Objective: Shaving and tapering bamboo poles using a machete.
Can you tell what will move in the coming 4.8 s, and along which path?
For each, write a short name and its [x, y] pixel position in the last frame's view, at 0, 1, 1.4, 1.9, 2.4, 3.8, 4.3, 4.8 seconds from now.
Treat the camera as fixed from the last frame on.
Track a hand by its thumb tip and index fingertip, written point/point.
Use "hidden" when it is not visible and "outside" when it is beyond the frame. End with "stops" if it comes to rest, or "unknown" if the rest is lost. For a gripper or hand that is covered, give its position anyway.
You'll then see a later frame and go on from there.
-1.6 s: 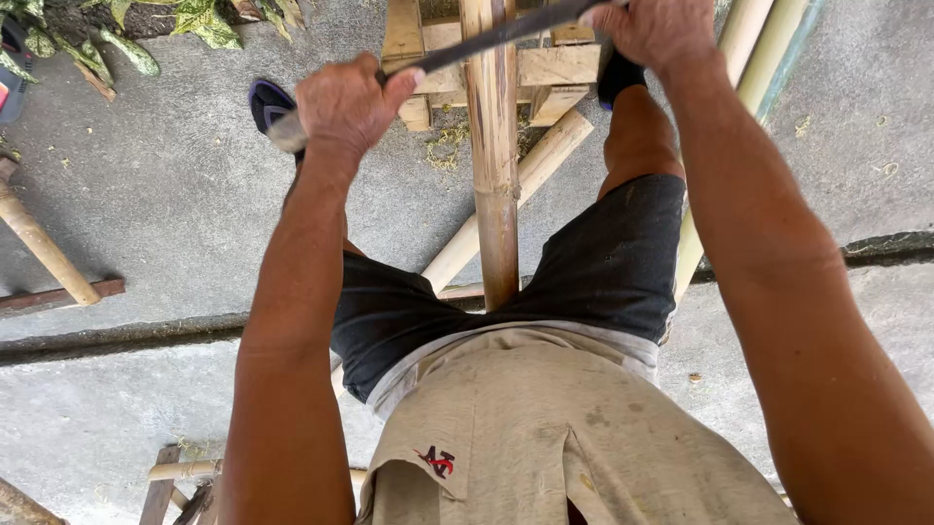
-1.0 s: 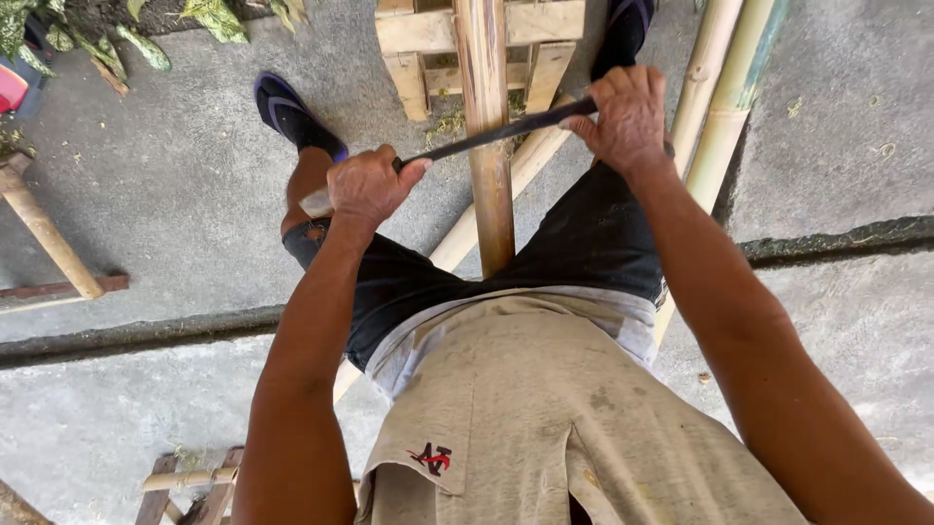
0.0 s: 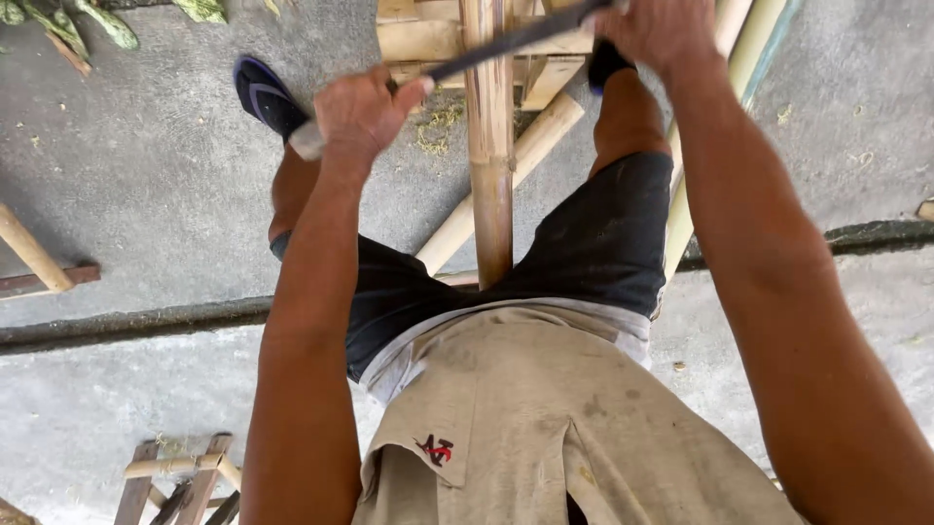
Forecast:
machete with wooden handle: [467, 60] [480, 101] [478, 110] [479, 84] [471, 74] [408, 165] [400, 168] [391, 95]
left hand: [429, 89]/[383, 105] [430, 115]/[391, 128] [436, 127]/[394, 136] [433, 122]/[388, 127] [420, 106]/[378, 121] [355, 184]/[320, 192] [345, 185]/[309, 189] [339, 129]/[300, 148]
right hand: [588, 33]/[619, 18] [581, 77]/[609, 48] [580, 93]/[614, 76] [587, 72]/[619, 44] [575, 49]/[603, 6] [505, 128]/[542, 105] [493, 149]/[524, 126] unknown

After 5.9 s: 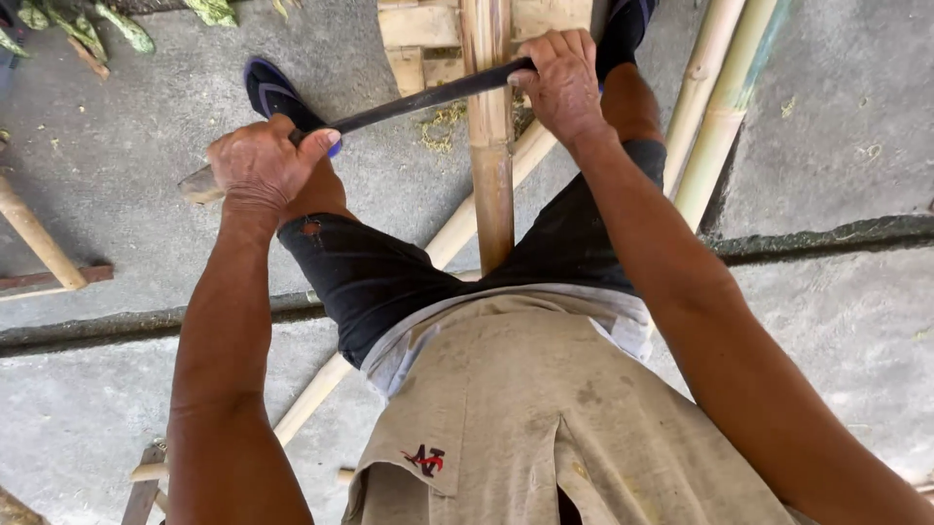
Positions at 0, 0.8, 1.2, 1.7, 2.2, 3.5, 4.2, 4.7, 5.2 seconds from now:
machete with wooden handle: [391, 109] [386, 120] [389, 115] [404, 115] [441, 117] [456, 125] [463, 104] [477, 130] [470, 93]
left hand: [336, 140]/[294, 150] [336, 145]/[286, 158] [337, 152]/[289, 165] [349, 141]/[310, 152] [383, 142]/[347, 142] [402, 141]/[369, 145] [418, 134]/[379, 140] [420, 136]/[379, 140] [422, 124]/[377, 144]
right hand: [512, 73]/[523, 52] [514, 86]/[522, 70] [512, 80]/[530, 68] [526, 95]/[537, 80] [559, 88]/[573, 80] [588, 89]/[597, 74] [594, 86]/[601, 75] [607, 85]/[611, 69] [596, 85]/[597, 61]

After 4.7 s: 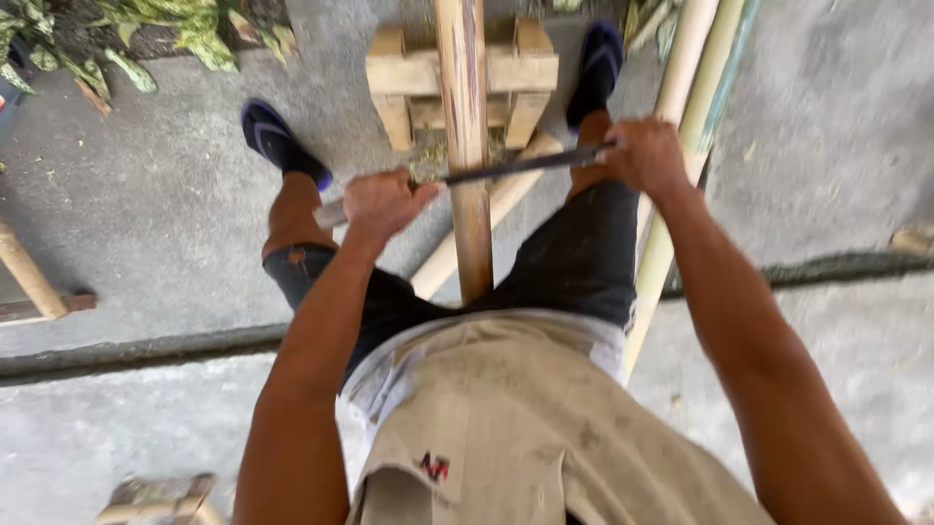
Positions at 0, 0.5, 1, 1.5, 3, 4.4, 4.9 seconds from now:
machete with wooden handle: [489, 172] [483, 140] [447, 150] [408, 9] [423, 47] [439, 148] [442, 145]
left hand: [437, 178]/[397, 181] [440, 166]/[397, 184] [402, 172]/[359, 186] [361, 37]/[314, 58] [383, 74]/[336, 95] [396, 155]/[353, 166] [400, 166]/[357, 179]
right hand: [605, 133]/[609, 118] [597, 132]/[597, 112] [549, 129]/[559, 105] unknown

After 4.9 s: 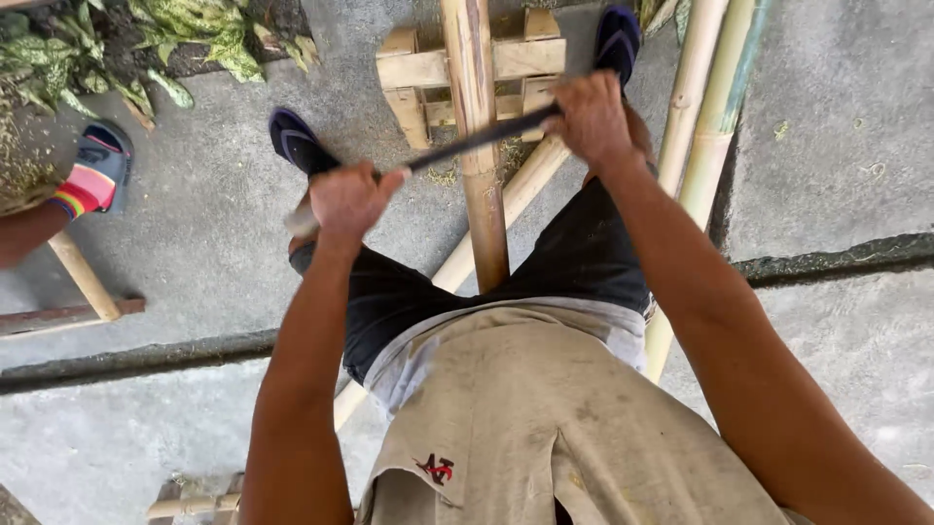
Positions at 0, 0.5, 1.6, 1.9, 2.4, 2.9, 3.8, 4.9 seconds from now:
machete with wooden handle: [445, 152] [447, 172] [478, 190] [459, 167] [453, 186] [443, 195] [302, 175] [386, 210]
left hand: [405, 171]/[366, 186] [414, 184]/[375, 193] [427, 222]/[417, 225] [433, 190]/[403, 196] [418, 195]/[388, 207] [410, 204]/[381, 209] [321, 206]/[319, 222] [412, 217]/[412, 219]
right hand: [542, 128]/[554, 89] [543, 158]/[553, 132] [568, 170]/[582, 129] [608, 201]/[641, 183] [629, 200]/[657, 183] [633, 194]/[663, 177] [581, 210]/[603, 186] [467, 252]/[479, 216]

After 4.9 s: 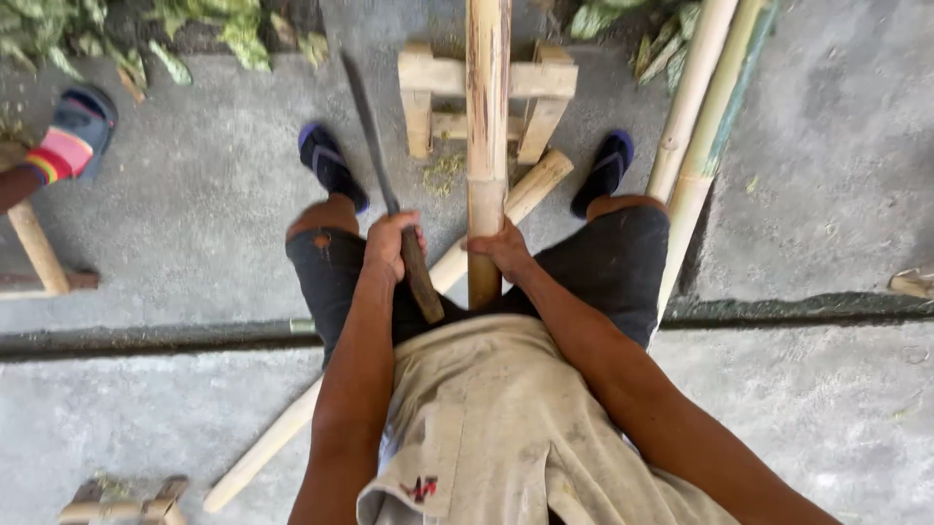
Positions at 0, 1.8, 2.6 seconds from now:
machete with wooden handle: [388, 197] [438, 43] [426, 60]
left hand: [414, 207]/[413, 210] [411, 64]/[379, 82] [402, 74]/[368, 97]
right hand: [465, 247]/[479, 215] [522, 7]/outside [506, 30]/outside

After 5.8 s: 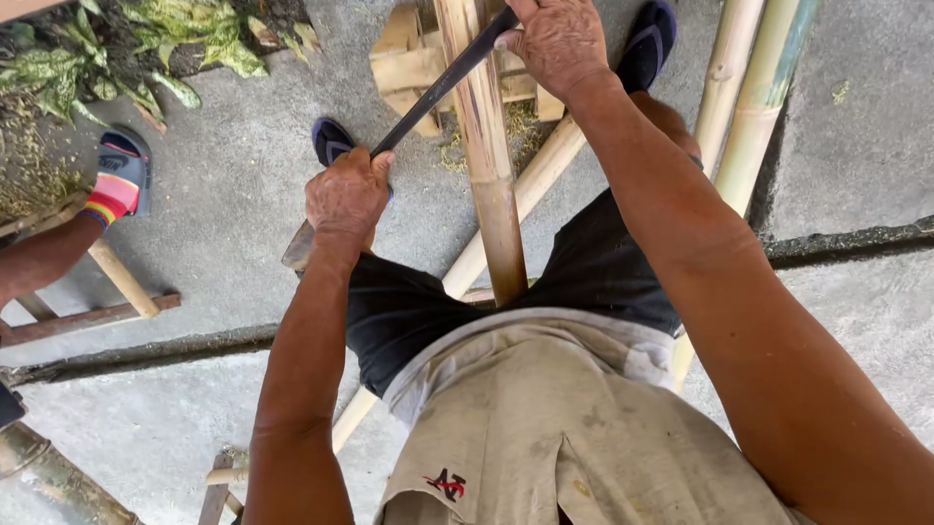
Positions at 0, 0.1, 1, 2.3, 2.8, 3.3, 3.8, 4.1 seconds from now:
machete with wooden handle: [416, 112] [418, 130] [430, 193] [441, 90] [453, 141] [441, 55] [452, 72] [460, 134]
left hand: [390, 154]/[366, 168] [395, 167]/[371, 181] [394, 254]/[359, 223] [359, 132]/[353, 126] [376, 175]/[373, 175] [371, 105]/[358, 110] [375, 118]/[367, 115] [384, 170]/[379, 171]

